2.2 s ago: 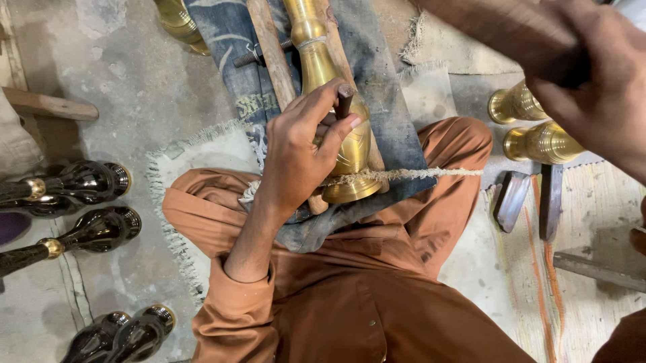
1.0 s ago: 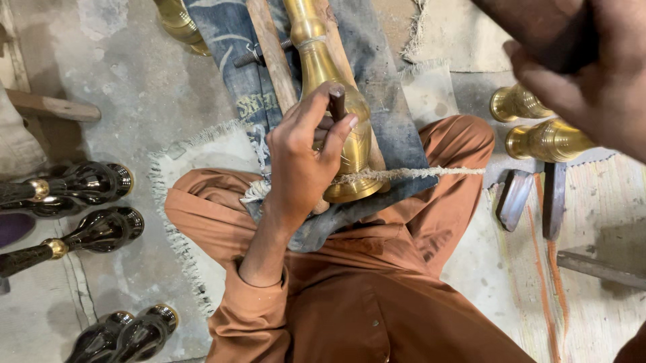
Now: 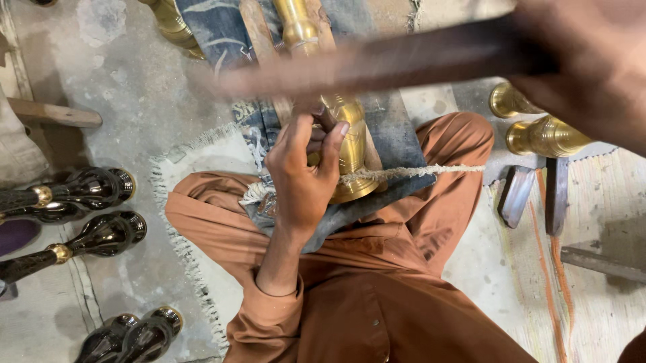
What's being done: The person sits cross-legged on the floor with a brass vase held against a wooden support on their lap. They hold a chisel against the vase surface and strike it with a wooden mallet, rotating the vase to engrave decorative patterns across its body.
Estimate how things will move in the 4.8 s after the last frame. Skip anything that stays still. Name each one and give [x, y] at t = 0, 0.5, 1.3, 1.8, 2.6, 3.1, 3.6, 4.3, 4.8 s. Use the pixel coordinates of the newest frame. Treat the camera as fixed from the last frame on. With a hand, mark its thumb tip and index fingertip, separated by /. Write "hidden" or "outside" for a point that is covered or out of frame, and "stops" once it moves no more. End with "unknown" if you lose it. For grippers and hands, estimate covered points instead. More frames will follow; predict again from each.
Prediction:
dark metal chisel: [325, 119] [319, 143] [315, 143] [317, 146] [313, 158] [310, 166] [320, 151] [336, 127] [364, 116]
long dark wooden mallet: [399, 61] [392, 89] [330, 48] [323, 94] [399, 130] [416, 113] [404, 95] [410, 89] [446, 83]
left hand: [344, 125]/[326, 118] [342, 132]/[323, 121] [337, 136]/[319, 130] [335, 147]/[318, 140] [334, 163]/[320, 156] [328, 151]/[308, 142] [340, 139]/[318, 142] [350, 131]/[334, 116] [368, 135]/[368, 104]
right hand: [503, 66]/[486, 16] [505, 68]/[473, 15] [500, 96]/[481, 20] [478, 85]/[430, 43] [485, 93]/[440, 59] [551, 74]/[502, 42] [536, 84]/[513, 37] [501, 99]/[498, 37] [486, 113]/[507, 62]

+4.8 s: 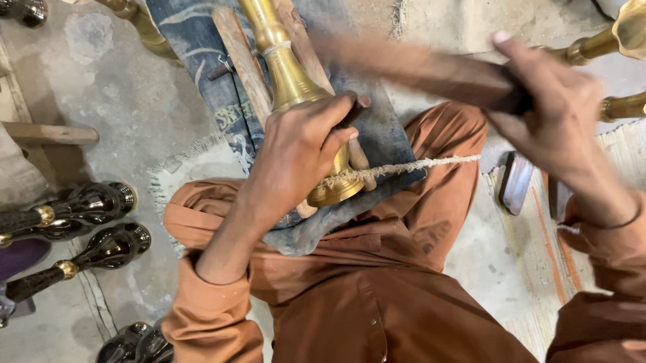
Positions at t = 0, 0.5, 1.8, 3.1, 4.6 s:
dark metal chisel: [351, 114] [360, 113] [374, 118] [323, 103] [317, 121]
long dark wooden mallet: [434, 73] [491, 75] [450, 114] [452, 62] [367, 25]
left hand: [357, 132]/[354, 102] [360, 136]/[358, 106] [363, 143]/[383, 108] [346, 113]/[332, 90] [333, 126]/[315, 110]
right hand: [478, 100]/[494, 48] [463, 136]/[491, 94] [464, 160]/[497, 127] [497, 123]/[520, 62] [490, 70]/[456, 7]

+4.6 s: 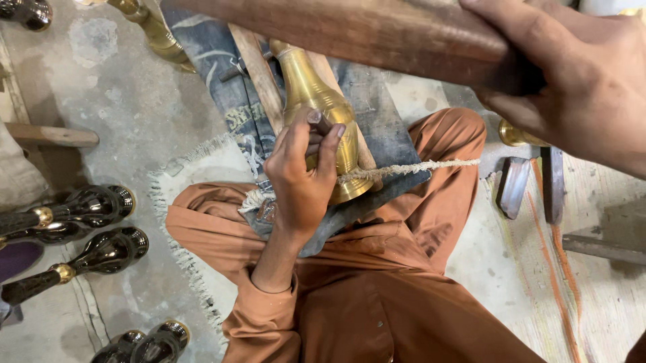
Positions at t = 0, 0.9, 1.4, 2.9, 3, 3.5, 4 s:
dark metal chisel: [322, 124] [304, 110] [325, 103] [341, 109] [343, 108] [351, 118] [356, 125]
long dark wooden mallet: [373, 32] [429, 71] [414, 83] [476, 47] [426, 58] [492, 62] [468, 88]
left hand: [338, 129]/[321, 114] [329, 123]/[310, 91] [340, 120]/[324, 79] [352, 127]/[345, 91] [353, 130]/[348, 94] [356, 137]/[356, 96] [355, 142]/[362, 103]
right hand: [489, 76]/[459, 16] [499, 104]/[492, 50] [472, 99]/[471, 56] [466, 91]/[475, 31] [475, 93]/[475, 39] [472, 108]/[497, 66] [489, 122]/[499, 82]

